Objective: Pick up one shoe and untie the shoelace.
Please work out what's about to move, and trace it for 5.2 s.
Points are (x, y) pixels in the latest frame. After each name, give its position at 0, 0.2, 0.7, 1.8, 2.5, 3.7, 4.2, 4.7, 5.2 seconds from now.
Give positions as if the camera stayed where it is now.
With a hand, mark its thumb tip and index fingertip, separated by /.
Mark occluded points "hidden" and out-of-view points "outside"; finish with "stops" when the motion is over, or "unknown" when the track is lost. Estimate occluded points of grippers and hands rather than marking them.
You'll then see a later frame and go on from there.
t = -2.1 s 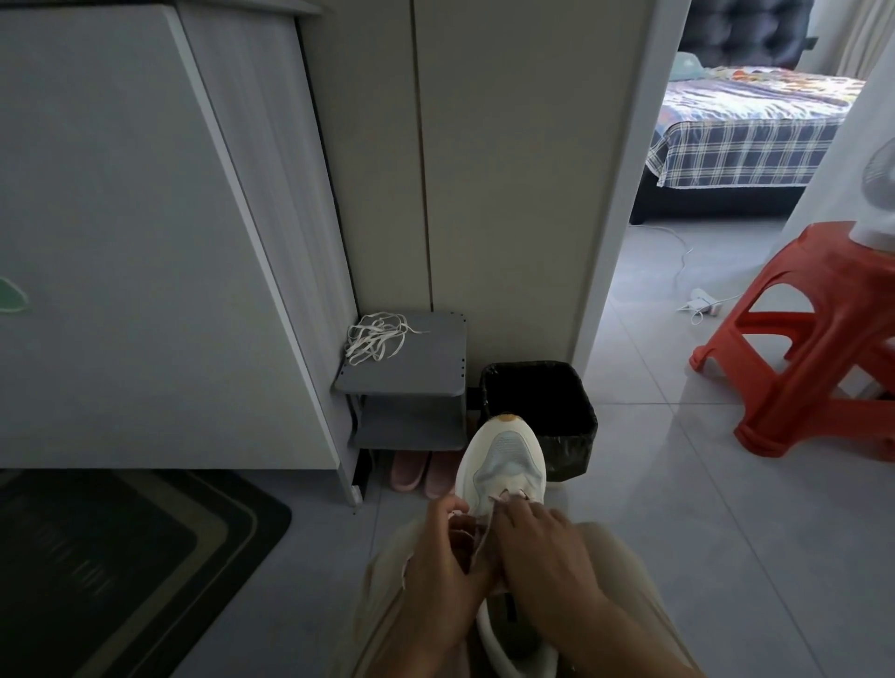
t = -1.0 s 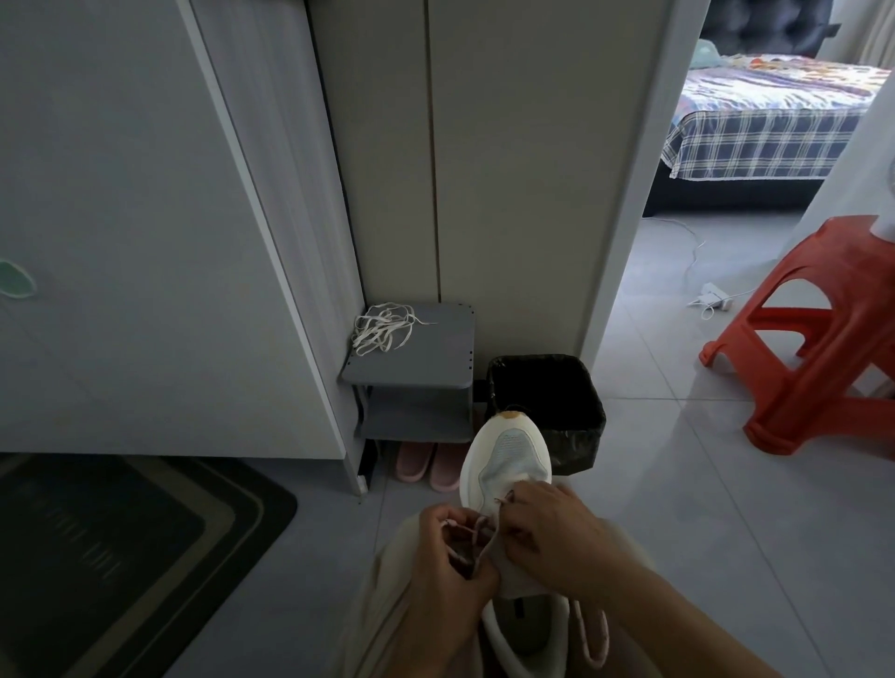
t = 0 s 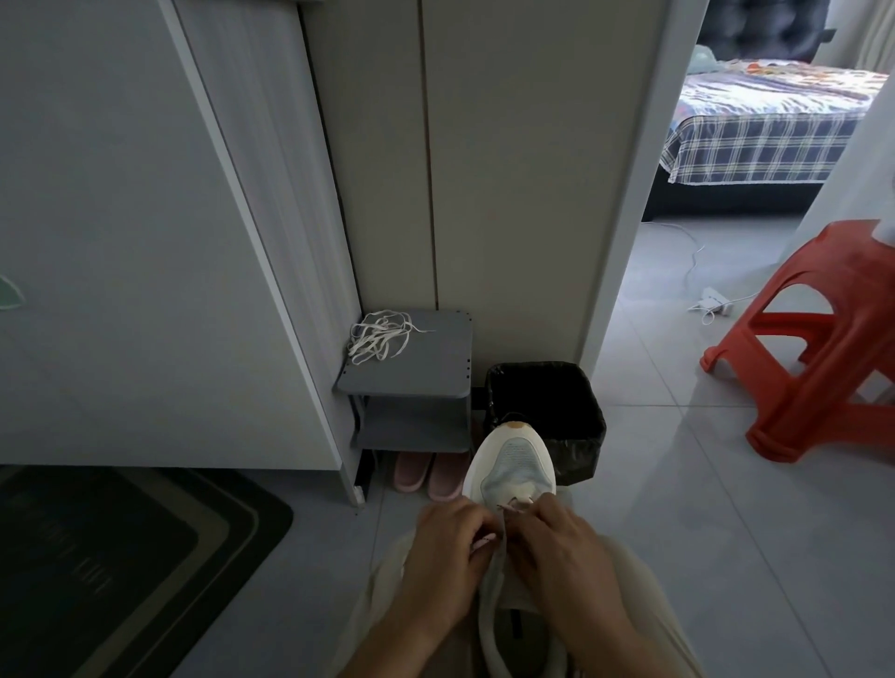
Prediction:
pink patterned shoelace: (496, 527) (494, 530) (497, 532) (562, 570) (529, 515) (454, 518) (420, 529) (447, 537) (418, 537)
left hand: (505, 532)/(509, 530) (512, 537)/(509, 527) (510, 554)/(501, 525) (527, 490)/(530, 484) (539, 514)/(528, 497) (360, 496)/(356, 514) (530, 542)/(528, 526) (405, 529)/(403, 517) (541, 555)/(536, 537)
right hand: (500, 562)/(498, 544) (503, 618)/(508, 567) (506, 544)/(504, 508) (518, 498)/(524, 498) (515, 524)/(544, 520) (544, 548)/(535, 546) (536, 559)/(535, 550) (535, 560)/(533, 556) (549, 521)/(542, 519)

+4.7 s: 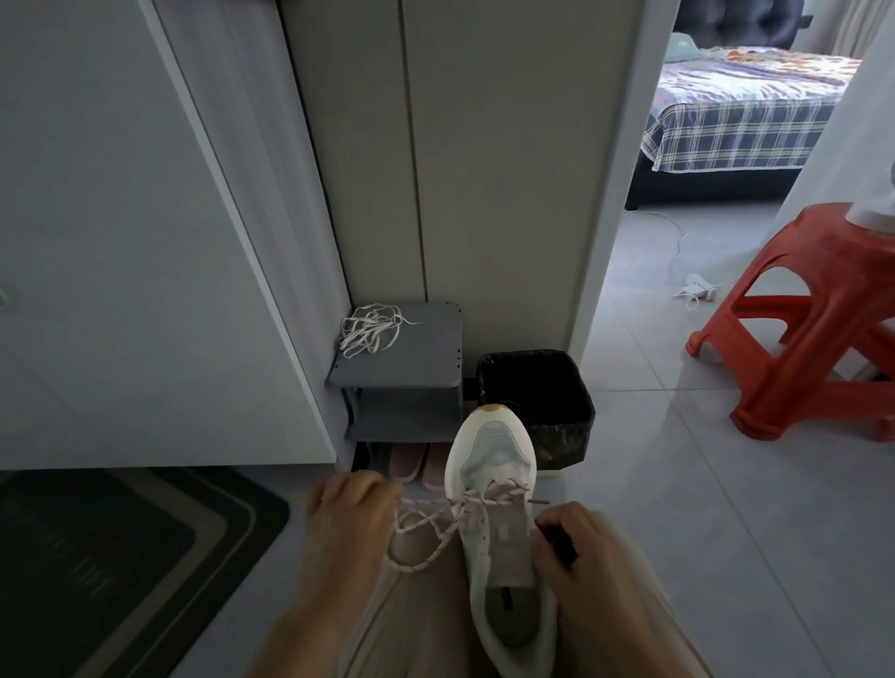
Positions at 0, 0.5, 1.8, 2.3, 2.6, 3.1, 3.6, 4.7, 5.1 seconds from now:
pink patterned shoelace: (441, 517) (413, 519) (419, 512) (422, 511) (419, 510) (417, 512) (421, 512) (447, 509) (421, 502)
left hand: (400, 512)/(397, 500) (532, 531)/(526, 514) (532, 496)/(533, 488) (527, 491)/(528, 496) (527, 491)/(531, 491) (533, 501)/(534, 503) (534, 498)/(540, 497) (531, 540)/(532, 553) (519, 544)/(519, 516)
right hand: (526, 534)/(524, 531) (538, 499)/(532, 497) (539, 492)/(532, 500) (543, 488)/(537, 503) (536, 478)/(529, 500) (548, 499)/(537, 503) (546, 484)/(539, 504) (522, 494)/(527, 503) (510, 518)/(523, 487)

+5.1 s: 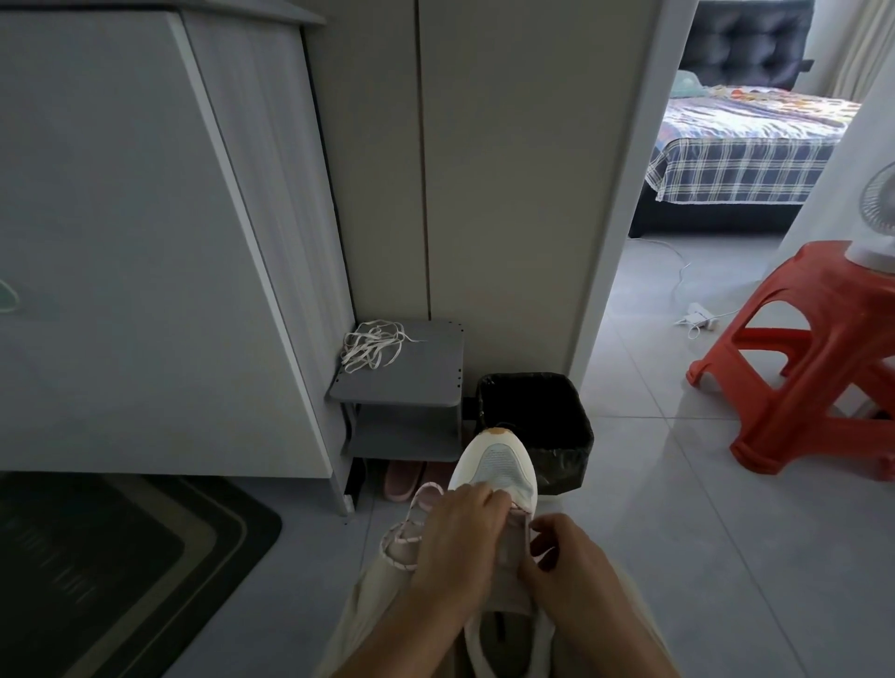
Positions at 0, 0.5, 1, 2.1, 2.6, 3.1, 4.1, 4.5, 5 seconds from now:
white sneaker: (502, 556) (499, 556) (499, 554) (498, 557) (500, 566) (493, 566) (493, 570) (496, 577) (505, 572)
pink patterned shoelace: (415, 523) (454, 523) (453, 522) (522, 511) (572, 519) (547, 494) (502, 519) (513, 531) (548, 544)
left hand: (513, 571)/(513, 541) (481, 520)/(457, 505) (470, 544)/(465, 494) (480, 554)/(487, 509) (463, 539)/(473, 497) (466, 547)/(457, 501) (475, 587)/(477, 542) (498, 556)/(459, 492) (486, 545)/(486, 512)
right hand: (505, 543)/(519, 512) (515, 536)/(515, 510) (482, 511)/(480, 500) (523, 529)/(520, 493) (638, 515)/(644, 521) (477, 598)/(480, 563) (510, 517)/(520, 526) (525, 528)/(522, 545) (553, 527)/(562, 550)

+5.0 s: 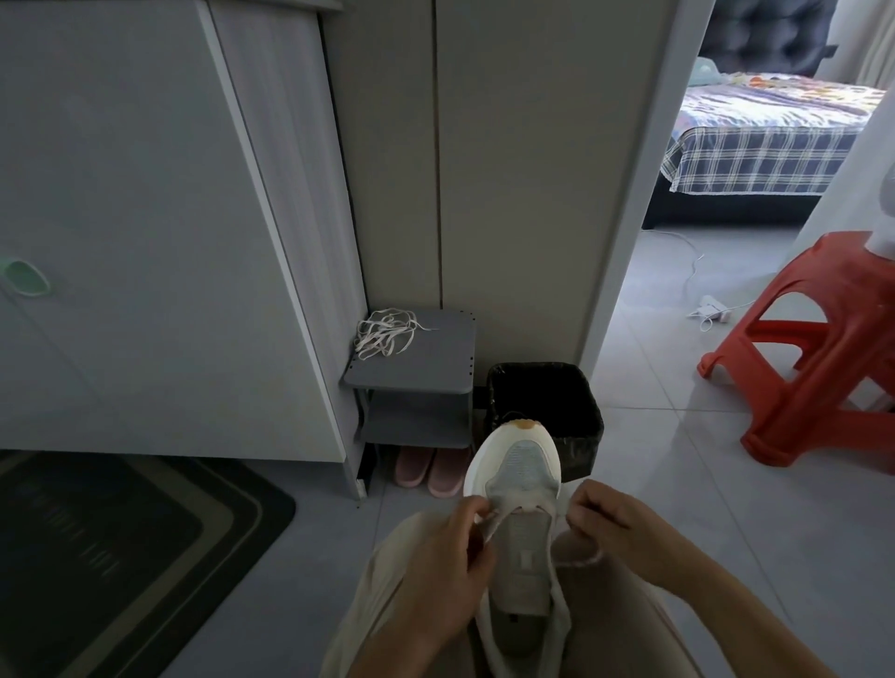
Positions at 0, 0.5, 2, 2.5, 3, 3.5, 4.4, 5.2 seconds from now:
white sneaker: (520, 549) (520, 548) (503, 547) stops
pink patterned shoelace: (562, 524) (569, 515) (530, 494) (628, 494) (570, 496) (557, 531) (475, 505) (476, 510)
left hand: (502, 524)/(501, 492) (495, 523)/(488, 507) (491, 526)/(470, 498) (481, 529)/(472, 503) (495, 512)/(486, 509) (484, 494)/(487, 507) (483, 519)/(474, 492) (476, 520)/(474, 478)
right hand: (567, 508)/(576, 530) (588, 498)/(599, 524) (516, 508)/(526, 498) (636, 485)/(642, 503) (544, 496)/(562, 468) (523, 508)/(535, 497) (501, 492)/(500, 503) (488, 509)/(491, 508)

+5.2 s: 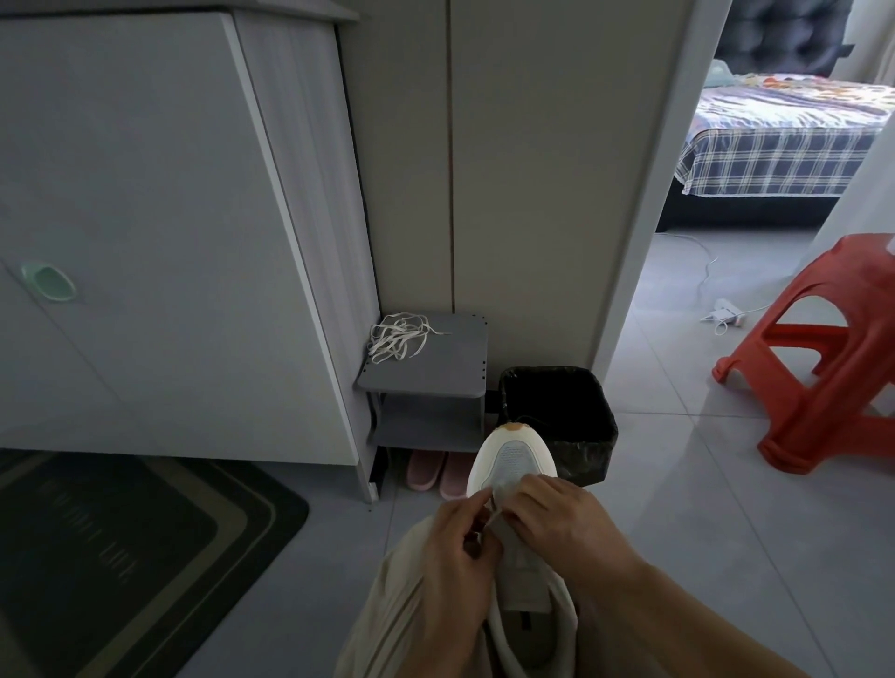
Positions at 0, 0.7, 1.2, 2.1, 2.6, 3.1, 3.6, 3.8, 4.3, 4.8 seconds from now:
pink patterned shoelace: (492, 514) (492, 510) (502, 509) (529, 518) (526, 517) (532, 516) (524, 518) (525, 517) (516, 519) (507, 522)
left hand: (492, 524)/(490, 483) (496, 523)/(496, 494) (492, 499)/(498, 501) (487, 510)/(493, 515) (481, 503)/(487, 516) (482, 506)/(485, 525) (488, 503)/(477, 530) (481, 501)/(476, 524) (507, 514)/(492, 511) (500, 507)/(491, 499)
right hand: (504, 513)/(507, 513) (507, 520)/(512, 518) (523, 577)/(523, 536) (472, 620)/(472, 550) (478, 607)/(468, 554) (497, 537)/(488, 483) (483, 581)/(468, 524) (482, 583)/(469, 527) (470, 577)/(488, 550) (478, 582)/(468, 528)

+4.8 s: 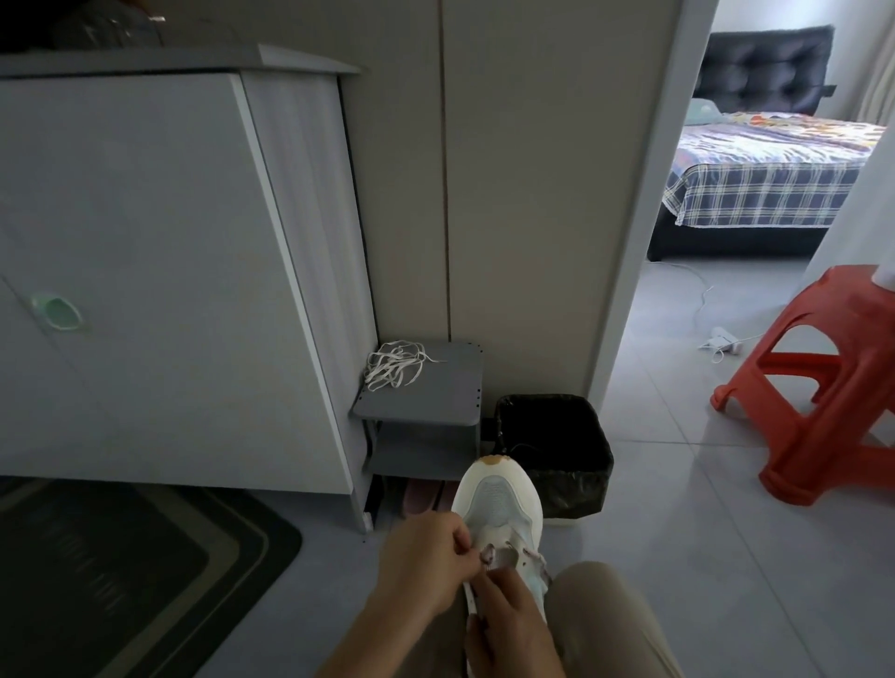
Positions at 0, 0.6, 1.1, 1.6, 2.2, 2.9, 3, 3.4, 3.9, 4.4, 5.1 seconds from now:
pink patterned shoelace: (492, 552) (519, 542) (493, 549) (520, 549) (562, 544) (524, 545) (529, 545) (542, 543) stops
left hand: (486, 537)/(478, 529) (506, 538)/(488, 532) (496, 548)/(487, 544) (496, 550)/(485, 549) (485, 537)/(479, 537) (503, 540)/(492, 530) (525, 572)/(517, 566) (543, 580)/(543, 565) (520, 548)/(516, 538) (540, 573)/(535, 561) (531, 577)/(530, 556)
right hand: (462, 615)/(453, 559) (481, 596)/(464, 581) (478, 553)/(491, 568) (529, 547)/(533, 554) (583, 550)/(583, 560) (531, 540)/(537, 540) (538, 534)/(542, 541) (547, 538)/(545, 553) (543, 536)/(539, 550) (544, 535)/(543, 541) (541, 544)/(536, 542)

